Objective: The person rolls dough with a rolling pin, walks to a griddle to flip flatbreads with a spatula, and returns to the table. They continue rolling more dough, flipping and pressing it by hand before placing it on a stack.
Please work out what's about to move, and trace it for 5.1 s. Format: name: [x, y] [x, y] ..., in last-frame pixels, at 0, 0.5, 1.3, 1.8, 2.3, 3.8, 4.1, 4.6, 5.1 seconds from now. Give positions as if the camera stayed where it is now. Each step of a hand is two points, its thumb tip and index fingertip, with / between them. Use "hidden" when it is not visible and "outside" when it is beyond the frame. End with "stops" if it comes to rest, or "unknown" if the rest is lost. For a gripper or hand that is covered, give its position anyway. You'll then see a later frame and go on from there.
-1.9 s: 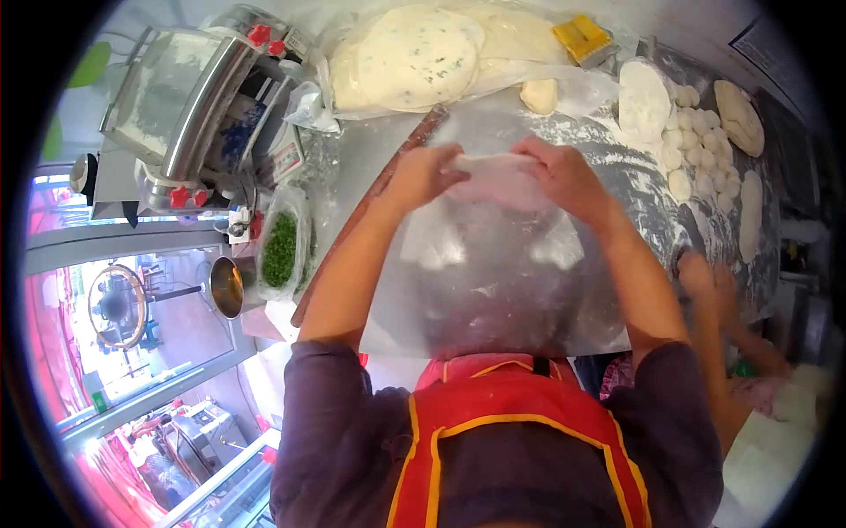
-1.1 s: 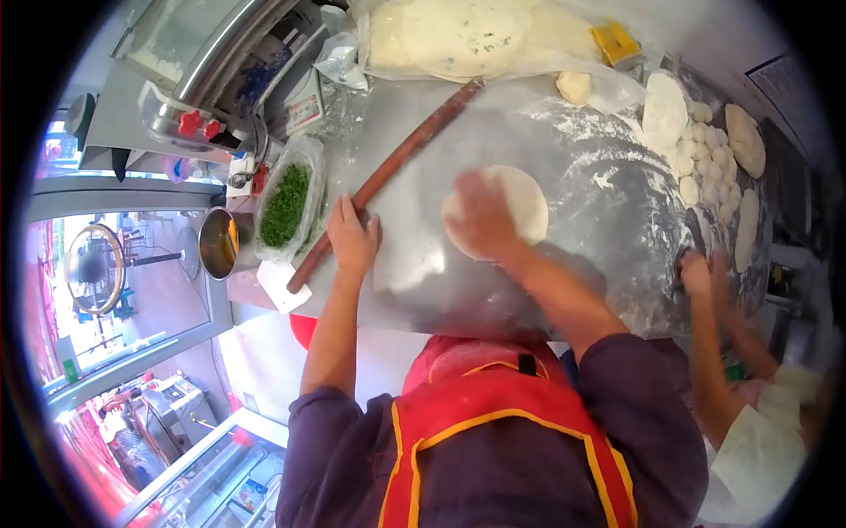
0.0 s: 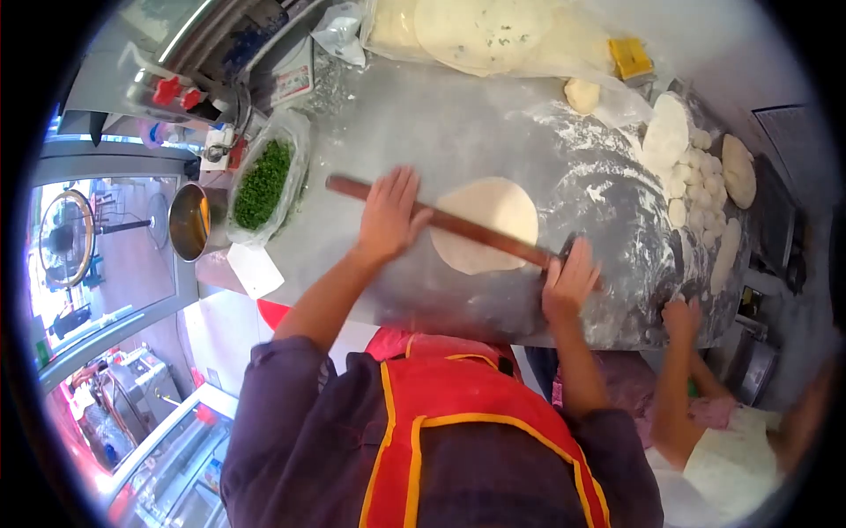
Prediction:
long wooden rolling pin: [465, 228] [479, 211] [487, 192] [438, 249] [440, 286] [447, 275] [455, 233] [446, 271] [375, 224]
round flat dough sheet: [484, 226] [484, 226] [484, 226] [486, 207] [430, 215] [461, 213] stops
left hand: [425, 207]/[417, 173] [432, 184]/[425, 149] [440, 133]/[428, 97] [401, 263]/[398, 243] [391, 304]/[386, 288] [387, 291]/[368, 256] [386, 215]/[367, 183] [379, 297]/[372, 279] [329, 311]/[318, 292]
right hand: [557, 258]/[580, 237] [560, 243]/[578, 219] [578, 189]/[600, 168] [503, 172]/[518, 161] [413, 182]/[422, 174] [520, 288]/[536, 259] [526, 217]/[542, 188] [520, 263]/[514, 237] [373, 154]/[367, 125]

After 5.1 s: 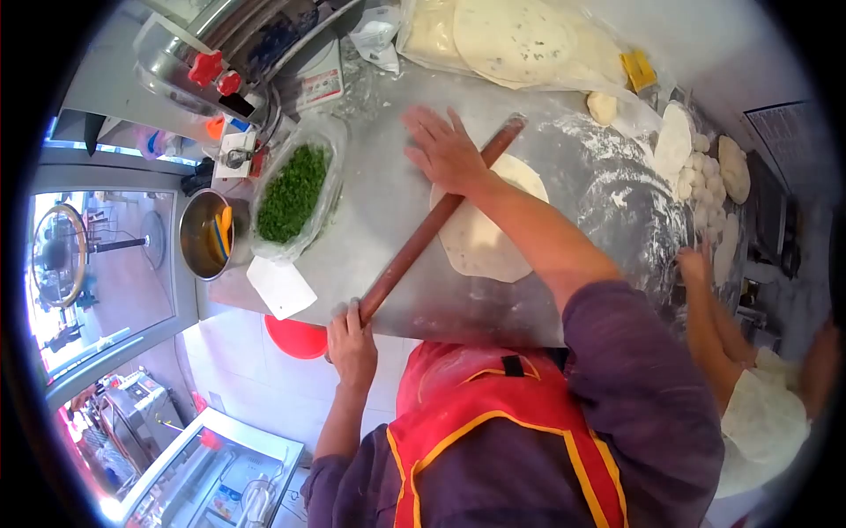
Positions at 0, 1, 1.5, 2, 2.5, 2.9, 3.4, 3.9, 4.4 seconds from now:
long wooden rolling pin: [426, 234] [481, 296] [572, 237] [528, 258] [473, 283] [572, 251] [452, 254] [388, 103] [388, 103]
round flat dough sheet: [490, 218] [490, 218] [490, 218] [490, 218] [490, 218] [490, 218] [490, 218] [493, 218] [357, 124]
left hand: [370, 328]/[359, 307] [409, 300]/[413, 283] [595, 206]/[597, 171] [557, 220]/[561, 183] [438, 276]/[446, 240] [614, 216]/[617, 189] [416, 296]/[398, 280] [413, 249]/[405, 238] [442, 86]/[410, 66]
right hand: [420, 162]/[414, 132] [580, 310]/[583, 291] [603, 354]/[611, 333] [563, 364]/[571, 358] [516, 371]/[529, 364] [581, 353]/[593, 352] [581, 237]/[599, 213] [521, 218]/[525, 210] [545, 277]/[544, 257]

